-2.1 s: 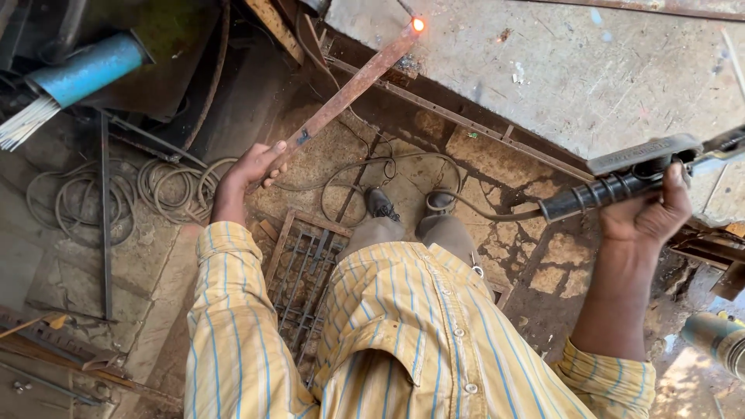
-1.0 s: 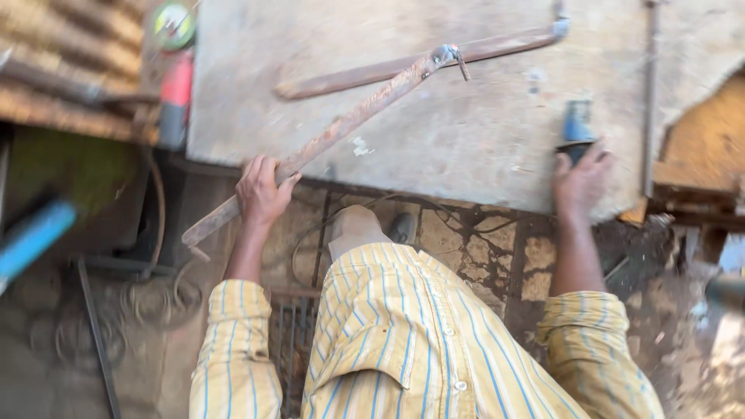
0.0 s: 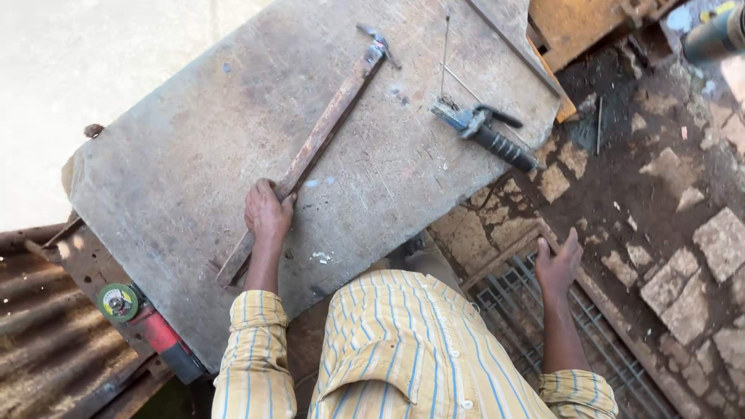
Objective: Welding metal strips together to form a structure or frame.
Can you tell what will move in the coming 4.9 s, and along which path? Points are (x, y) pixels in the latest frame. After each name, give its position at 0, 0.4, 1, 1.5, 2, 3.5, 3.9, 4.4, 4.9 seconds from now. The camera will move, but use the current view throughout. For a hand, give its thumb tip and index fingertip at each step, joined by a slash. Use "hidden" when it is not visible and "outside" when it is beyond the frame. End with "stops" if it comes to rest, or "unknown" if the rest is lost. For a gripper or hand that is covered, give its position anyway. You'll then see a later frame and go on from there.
long steel rod tool with forked head: (512, 44) (512, 44) (512, 44) (512, 44) (499, 59) (519, 84) (517, 92) (510, 87) (511, 87)
left hand: (294, 196)/(271, 186) (294, 203)/(276, 193) (288, 201)/(270, 192) (282, 202)/(267, 194) (285, 204)/(270, 191) (306, 169)/(289, 167) (308, 167)/(291, 167) (310, 162)/(292, 159) (319, 162)/(300, 162)
right hand: (539, 238)/(574, 226) (525, 329)/(555, 332) (503, 216)/(535, 196) (505, 89)/(524, 66) (513, 85)/(521, 80) (550, 109)/(560, 116) (545, 112)/(554, 114) (537, 115)/(544, 117) (534, 107)/(541, 111)

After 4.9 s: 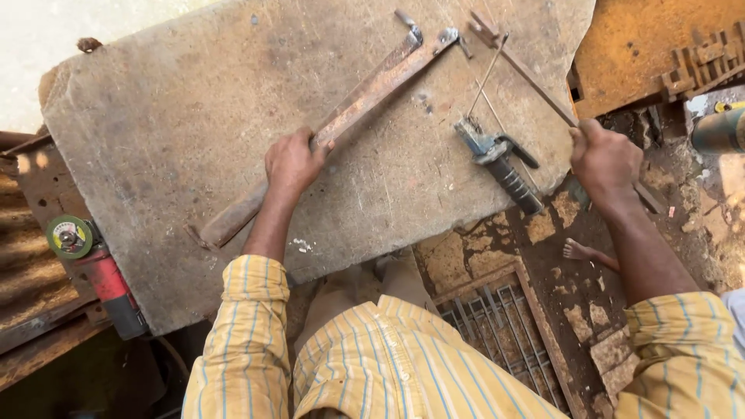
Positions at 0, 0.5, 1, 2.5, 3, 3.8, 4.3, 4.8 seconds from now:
rusty flat metal strip with welded pin: (332, 130) (328, 125) (306, 209) (260, 297) (262, 294) (262, 294) (260, 292) (264, 284)
blue and black welding electrode holder: (498, 163) (498, 163) (498, 163) (349, 282) (362, 261) (355, 261) (359, 255) (383, 243)
long steel rod tool with forked head: (561, 112) (559, 101) (555, 125) (575, 171) stops
left hand: (332, 145)/(311, 141) (323, 147)/(309, 149) (289, 242)/(273, 240) (250, 337)/(246, 346) (251, 334)/(248, 347) (252, 334)/(248, 343) (251, 332)/(246, 342) (251, 330)/(248, 328)
right hand: (572, 135)/(577, 141) (573, 144)/(581, 139) (564, 161)/(576, 147) (360, 308)/(373, 285) (374, 287)/(388, 271) (360, 289)/(370, 264) (364, 287)/(380, 264) (377, 278)/(385, 254)

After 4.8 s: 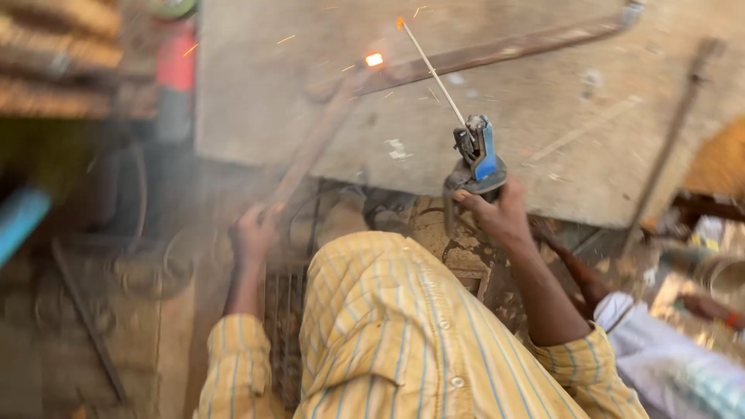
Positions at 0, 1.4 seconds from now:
rusty flat metal strip with welded pin: (300, 166) (427, 101)
blue and black welding electrode holder: (481, 165) (537, 149)
left hand: (274, 207)/(267, 205) (405, 119)/(406, 99)
right hand: (460, 196)/(470, 177) (639, 283)/(621, 262)

